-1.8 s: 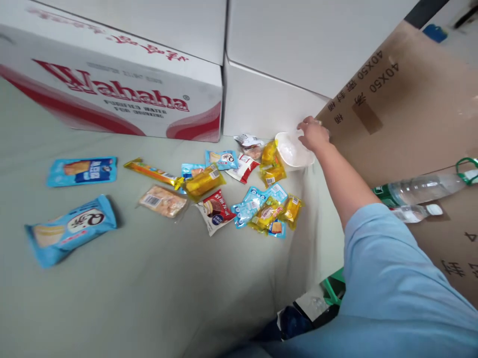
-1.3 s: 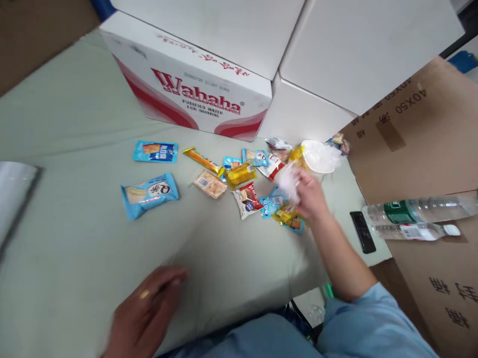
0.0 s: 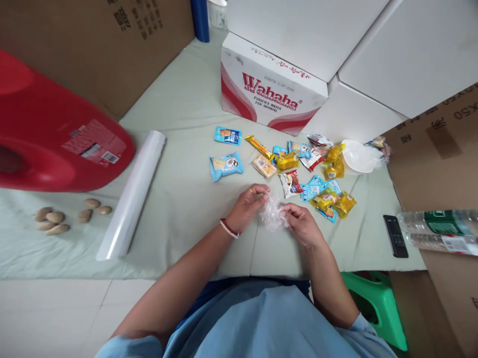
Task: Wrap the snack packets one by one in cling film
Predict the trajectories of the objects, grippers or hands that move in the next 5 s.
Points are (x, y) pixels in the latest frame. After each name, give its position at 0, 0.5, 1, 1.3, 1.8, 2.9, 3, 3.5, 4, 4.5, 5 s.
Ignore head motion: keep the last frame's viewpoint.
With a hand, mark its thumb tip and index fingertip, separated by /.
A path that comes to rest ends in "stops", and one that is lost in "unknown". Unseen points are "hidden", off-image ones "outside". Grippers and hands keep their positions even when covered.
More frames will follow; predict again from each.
clear cling film sheet: (273, 214) (267, 201) (277, 210) (278, 205) (283, 195) (283, 199) (281, 202) (278, 218) (282, 238) (290, 251) (282, 243)
left hand: (270, 196)/(266, 196) (275, 205)/(272, 196) (272, 196)/(267, 199) (272, 198)/(261, 197) (263, 197)/(266, 189) (254, 192)/(253, 190) (249, 190)/(248, 189) (256, 204)/(247, 208) (237, 209)/(224, 217) (268, 227)/(276, 226) (254, 224)/(253, 200)
right hand: (282, 211)/(281, 213) (286, 210)/(284, 209) (291, 211)/(296, 205) (294, 199)/(290, 199) (310, 200)/(308, 202) (307, 213)/(309, 212) (303, 218)/(307, 211) (294, 206)/(289, 205) (311, 213)/(313, 220) (297, 197)/(294, 187) (312, 236)/(312, 219)

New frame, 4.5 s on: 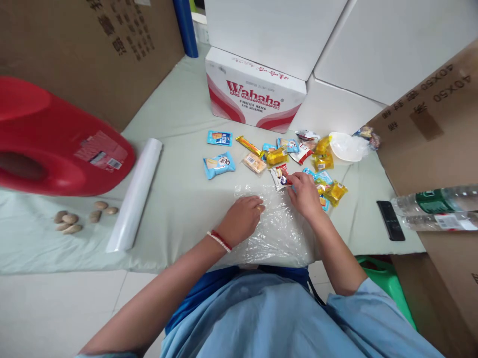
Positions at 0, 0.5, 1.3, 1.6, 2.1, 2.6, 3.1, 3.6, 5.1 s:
clear cling film sheet: (270, 227) (267, 222) (255, 229) (255, 229) (255, 229) (255, 229) (255, 229) (255, 229) (265, 222)
clear packet of tan crackers: (255, 163) (255, 163) (255, 163) (253, 161) (260, 213) (260, 215) (262, 216) (263, 215) hidden
small blue biscuit packet: (269, 148) (269, 148) (269, 148) (269, 148) (269, 148) (269, 148) (269, 148) (267, 149) (266, 215)
left hand: (259, 215)/(268, 214) (247, 215)/(245, 193) (247, 214)/(244, 193) (247, 214)/(243, 193) (244, 212)/(243, 194) (244, 211)/(244, 193) (239, 210)/(239, 192) (239, 210)/(238, 192) (226, 271)/(235, 256)
right hand: (286, 187)/(283, 178) (304, 223)/(305, 209) (283, 157)/(280, 152) (261, 170)/(261, 155) (265, 199)/(266, 206) (265, 225)/(259, 206) (265, 220)/(261, 203) (264, 154)/(273, 146) (293, 265)/(289, 247)

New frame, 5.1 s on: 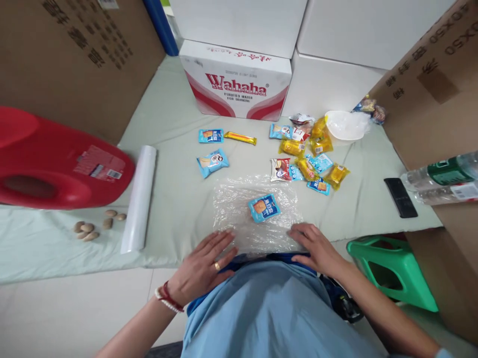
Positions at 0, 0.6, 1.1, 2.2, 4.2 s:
clear cling film sheet: (254, 214) (253, 217) (252, 219) (258, 199) (250, 211)
small blue biscuit packet: (264, 207) (258, 209) (265, 209) (267, 206) (253, 207)
left hand: (229, 262)/(235, 248) (221, 259)/(229, 257) (215, 255)/(220, 254) (256, 208)/(263, 200) unknown
right hand: (294, 252)/(289, 235) (260, 215)/(255, 205) (283, 264)/(274, 239) (270, 179)/(265, 173) (260, 219)/(250, 206)

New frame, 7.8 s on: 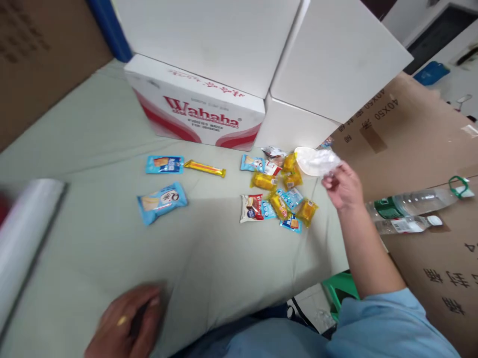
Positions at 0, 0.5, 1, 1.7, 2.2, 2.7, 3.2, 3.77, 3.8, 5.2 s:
clear cling film sheet: (323, 162) (209, 227) (213, 235) (225, 224) (230, 225) (215, 233) (219, 232) (207, 235) (208, 233) (228, 230)
right hand: (326, 170)/(331, 170) (220, 221)/(229, 226) (224, 226)/(224, 225) (239, 215)/(235, 215) (243, 208)/(244, 212) (227, 228)/(230, 212) (236, 217)/(237, 214) (223, 234)/(224, 222) (225, 231)/(226, 220) (277, 224)/(278, 224)

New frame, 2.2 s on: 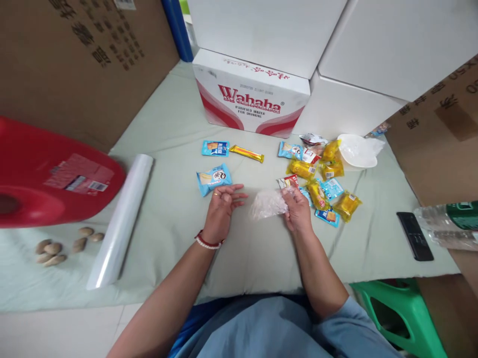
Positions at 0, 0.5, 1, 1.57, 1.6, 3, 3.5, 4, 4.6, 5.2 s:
clear cling film sheet: (268, 205) (256, 209) (259, 209) (249, 210) (249, 208) (268, 208) (283, 218) (269, 220) (247, 224) (257, 238)
left hand: (238, 200)/(235, 196) (239, 197)/(240, 202) (233, 202)/(223, 188) (228, 194)/(228, 200) (225, 192)/(225, 200) (222, 201)/(229, 202) (257, 227)/(254, 221) (227, 198)/(230, 202) (196, 239)/(201, 240) (210, 283)/(196, 275)
right hand: (282, 190)/(281, 195) (266, 206)/(268, 193) (275, 197)/(274, 196) (262, 212)/(262, 202) (264, 209)/(264, 201) (316, 209)/(316, 210) (336, 204)/(334, 209) (316, 235)/(314, 228) (283, 244)/(291, 221) (291, 246)/(293, 234)

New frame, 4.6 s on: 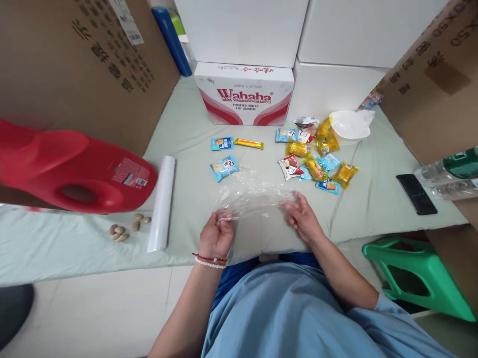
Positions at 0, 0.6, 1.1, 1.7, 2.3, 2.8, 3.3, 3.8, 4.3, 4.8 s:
clear cling film sheet: (255, 197) (265, 206) (271, 192) (275, 211) (278, 219) (276, 210) (262, 209) (266, 213) stops
left hand: (217, 213)/(221, 211) (232, 238)/(221, 235) (269, 201)/(272, 196) (261, 216)/(259, 200) (264, 229)/(264, 211) (262, 227)/(259, 209) (248, 205)/(245, 191) (244, 206)/(240, 190) stops
right hand: (285, 205)/(292, 191) (293, 208)/(295, 202) (278, 195)/(280, 188) (323, 236)/(325, 242) (263, 187)/(264, 190) (267, 161)/(268, 164) (272, 236)/(264, 216) (298, 203)/(293, 191) (314, 173)/(318, 159) (300, 164)/(303, 157)

